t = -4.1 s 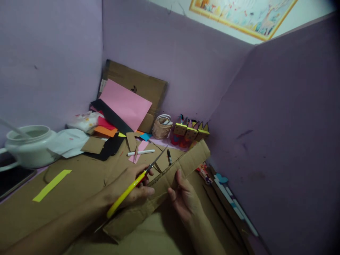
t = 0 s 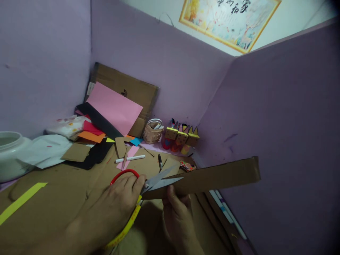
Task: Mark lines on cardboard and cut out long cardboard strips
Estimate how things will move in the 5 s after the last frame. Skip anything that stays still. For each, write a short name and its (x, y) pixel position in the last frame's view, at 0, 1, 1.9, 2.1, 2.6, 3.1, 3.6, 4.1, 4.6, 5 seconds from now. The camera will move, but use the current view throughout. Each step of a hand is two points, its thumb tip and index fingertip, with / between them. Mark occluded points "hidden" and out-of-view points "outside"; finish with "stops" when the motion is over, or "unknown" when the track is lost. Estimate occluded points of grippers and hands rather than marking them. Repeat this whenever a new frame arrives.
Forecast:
scissors with red and yellow handles: (142, 190) (145, 195) (132, 176) (136, 184) (136, 185) (140, 194) (142, 194) (143, 196) stops
wide creased cardboard strip: (194, 181) (195, 178) (167, 192) (166, 192) (169, 184) (194, 174) (196, 176) (196, 177) (193, 176) (189, 175)
left hand: (128, 191)/(145, 180) (132, 200)/(146, 194) (139, 181)/(138, 180) (143, 196)/(141, 187) (145, 200)/(144, 189) (137, 198)/(145, 181) (126, 203)/(145, 185) (128, 200)/(143, 192) (126, 207)/(141, 202) (134, 213)/(142, 213)
right hand: (169, 184)/(168, 173) (172, 183)/(171, 178) (172, 174)/(172, 167) (173, 174)/(172, 167) (167, 180)/(166, 168) (175, 180)/(179, 167) stops

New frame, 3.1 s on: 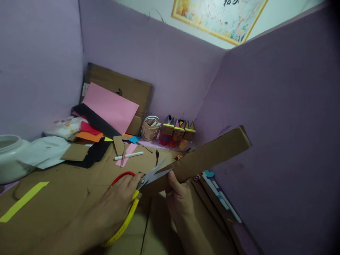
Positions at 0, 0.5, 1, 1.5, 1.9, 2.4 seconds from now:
scissors with red and yellow handles: (139, 187) (141, 187) (142, 189) (142, 191) (141, 191) (129, 175)
wide creased cardboard strip: (189, 165) (190, 166) (190, 167) (187, 167) (184, 166) (172, 173)
left hand: (136, 191)/(144, 176) (125, 196)/(144, 179) (128, 193)/(142, 186) (126, 200)/(141, 195) (134, 205)/(141, 204) (132, 182)/(125, 189)

